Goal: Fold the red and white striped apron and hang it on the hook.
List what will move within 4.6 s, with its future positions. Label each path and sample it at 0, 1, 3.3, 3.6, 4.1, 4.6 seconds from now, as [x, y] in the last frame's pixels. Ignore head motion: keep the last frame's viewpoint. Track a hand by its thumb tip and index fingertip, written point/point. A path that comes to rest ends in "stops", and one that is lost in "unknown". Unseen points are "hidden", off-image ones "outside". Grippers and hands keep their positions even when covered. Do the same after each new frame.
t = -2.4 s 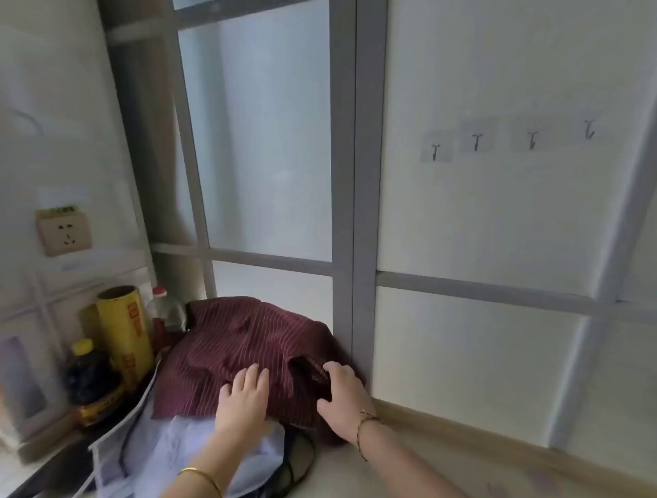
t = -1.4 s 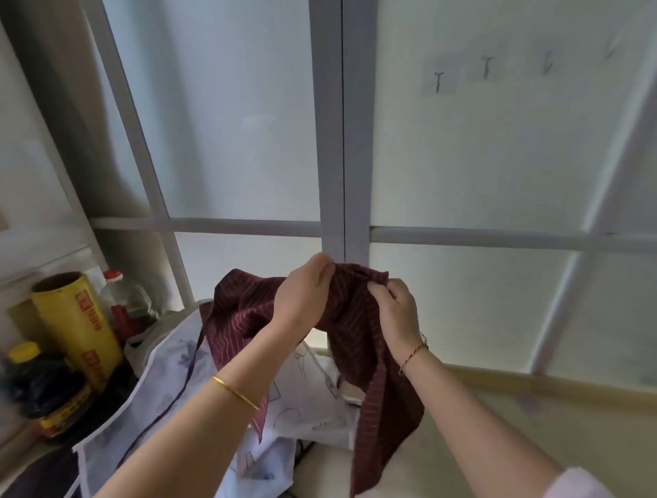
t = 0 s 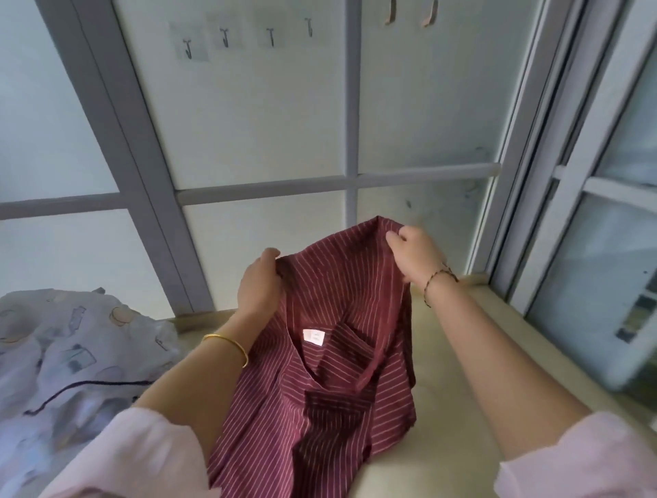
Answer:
red and white striped apron: [323, 370] outside [351, 377] [380, 402] [345, 404] [328, 381]
left hand: [265, 272]/[275, 250] outside [457, 375]/[450, 373] [321, 340]/[321, 337] [295, 354]/[292, 354] [249, 300]/[253, 294]
right hand: [392, 230]/[394, 252] [407, 407]/[410, 408] [430, 282]/[431, 282] [390, 307]/[383, 306] [351, 321]/[355, 314] [360, 283]/[362, 288]

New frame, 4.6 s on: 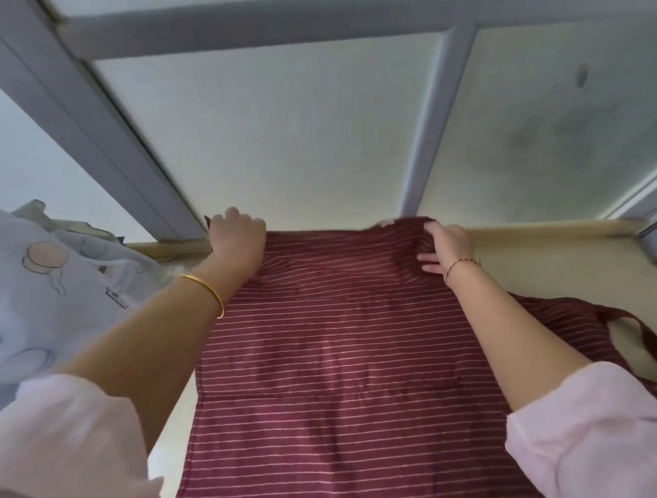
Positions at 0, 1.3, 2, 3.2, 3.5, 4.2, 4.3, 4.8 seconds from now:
red and white striped apron: [354, 375] [412, 463] outside [396, 391] [381, 389] [358, 379] [360, 381] [366, 371]
left hand: [245, 240]/[253, 228] outside outside [358, 335]/[363, 309] [315, 308]/[320, 290] [286, 287]/[289, 280] [283, 289]/[290, 275] [302, 289]/[314, 268]
right hand: [424, 226]/[426, 232] outside outside [479, 248]/[476, 246] [405, 289]/[390, 270] [382, 273]/[389, 266] [382, 271]/[391, 259] [407, 273]/[426, 263]

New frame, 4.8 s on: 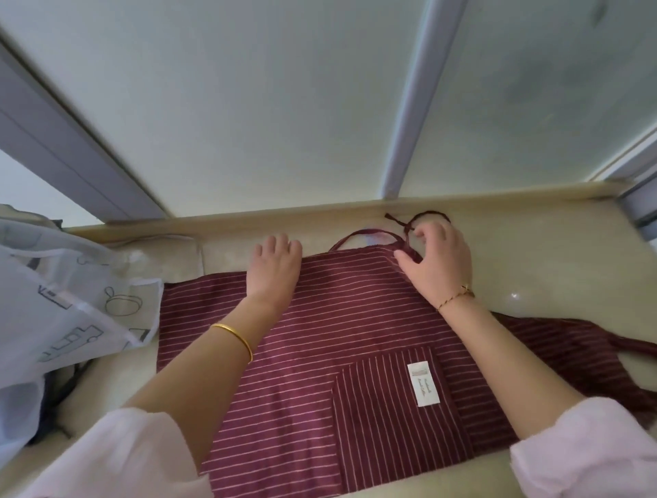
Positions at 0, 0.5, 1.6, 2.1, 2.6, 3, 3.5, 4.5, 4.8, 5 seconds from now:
red and white striped apron: [354, 354] [369, 353] [390, 352] [411, 359] [442, 400] [446, 377] [433, 362] [434, 366] [448, 368] [453, 371]
left hand: [280, 270]/[292, 247] [372, 283]/[401, 240] [506, 436]/[478, 428] [577, 395]/[548, 380] [571, 363]/[576, 359] [631, 335]/[648, 305] [638, 322]/[604, 293] [574, 404]/[590, 405] [599, 419]/[603, 410] [593, 438]/[586, 432]
right hand: [394, 248]/[414, 236] [426, 256]/[437, 265] [544, 348]/[528, 334] [629, 397]/[628, 378] outside [639, 380]/[643, 347] outside [635, 385]/[642, 393] outside outside/[653, 365]

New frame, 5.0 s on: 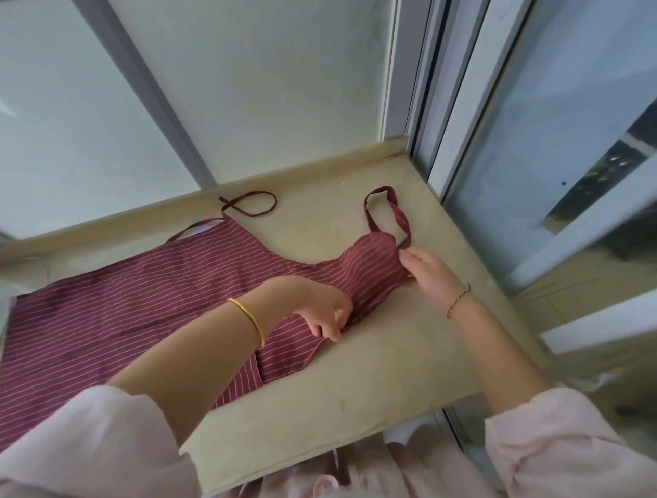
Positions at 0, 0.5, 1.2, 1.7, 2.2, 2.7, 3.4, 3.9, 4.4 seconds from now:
red and white striped apron: [205, 303] [211, 308] [227, 289] [224, 291] [226, 290] [222, 285] [257, 315] [236, 316] [228, 320]
left hand: [341, 335]/[337, 332] [364, 261]/[360, 246] [399, 253]/[388, 230] [394, 211]/[394, 204] [398, 212]/[396, 221] [384, 190]/[392, 191] [352, 154]/[353, 148] [318, 184]/[318, 182] [307, 168]/[309, 168]
right hand: [396, 252]/[386, 269] [391, 228]/[412, 227] [417, 157]/[403, 152] [423, 239]/[420, 237] [420, 229]/[428, 232] [392, 245]/[397, 260] [389, 258]/[394, 259] [394, 254]/[397, 253] [393, 253]/[398, 252]

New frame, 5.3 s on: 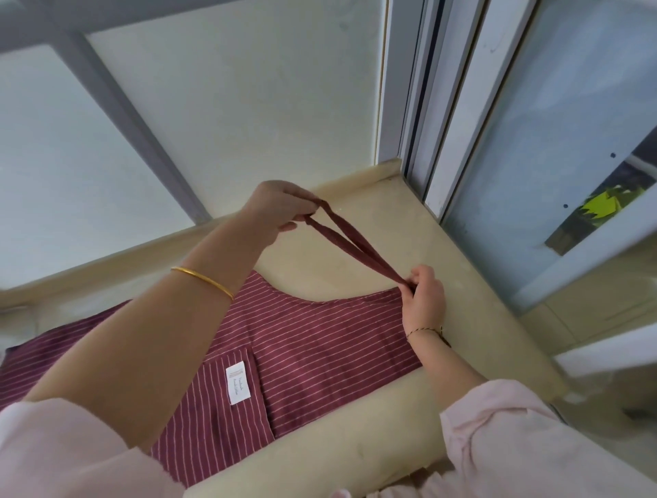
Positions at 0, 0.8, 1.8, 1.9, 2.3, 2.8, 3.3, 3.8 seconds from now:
red and white striped apron: [231, 365] [200, 371] [208, 378] [211, 378] [200, 368] [193, 369] [201, 368] [194, 384]
left hand: [314, 206]/[318, 200] [292, 324]/[291, 313] [134, 312]/[138, 288] [132, 317]/[132, 292] [117, 324]/[120, 313] [75, 408]/[101, 400] [188, 419]/[212, 389] [212, 406]/[230, 387]
right hand: [401, 282]/[408, 275] [363, 304]/[357, 305] [215, 278]/[203, 268] [215, 278]/[203, 259] [204, 268]/[211, 262] [250, 345]/[254, 339] [298, 388]/[294, 361] outside

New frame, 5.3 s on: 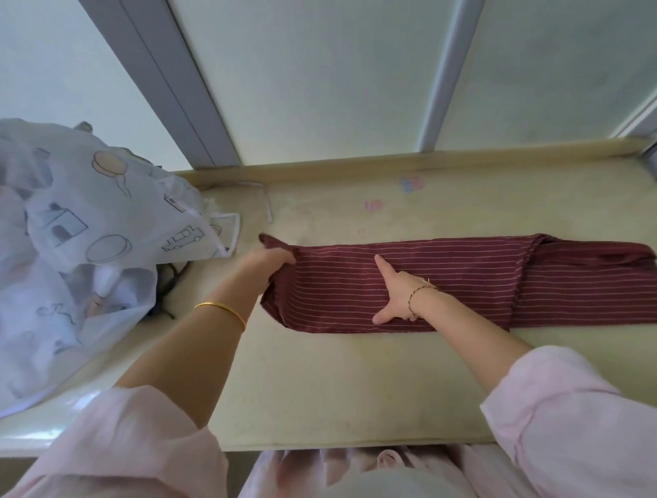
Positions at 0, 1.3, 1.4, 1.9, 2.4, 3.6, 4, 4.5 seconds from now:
red and white striped apron: [457, 282] [451, 300] [451, 299] [448, 288] [449, 290] [451, 282] [448, 275] [436, 274]
left hand: [297, 261]/[288, 262] [417, 255]/[406, 265] [428, 241]/[414, 249] [421, 204]/[417, 209] [418, 214]/[407, 204] [432, 343]/[429, 340] [429, 223]/[439, 244] [407, 249]/[390, 247]
right hand: [372, 323]/[377, 253] [478, 254]/[480, 264] [482, 245]/[478, 254] [488, 221]/[485, 231] [493, 227]/[503, 226] [487, 295]/[472, 289] [503, 254]/[476, 271] [465, 258]/[476, 261]

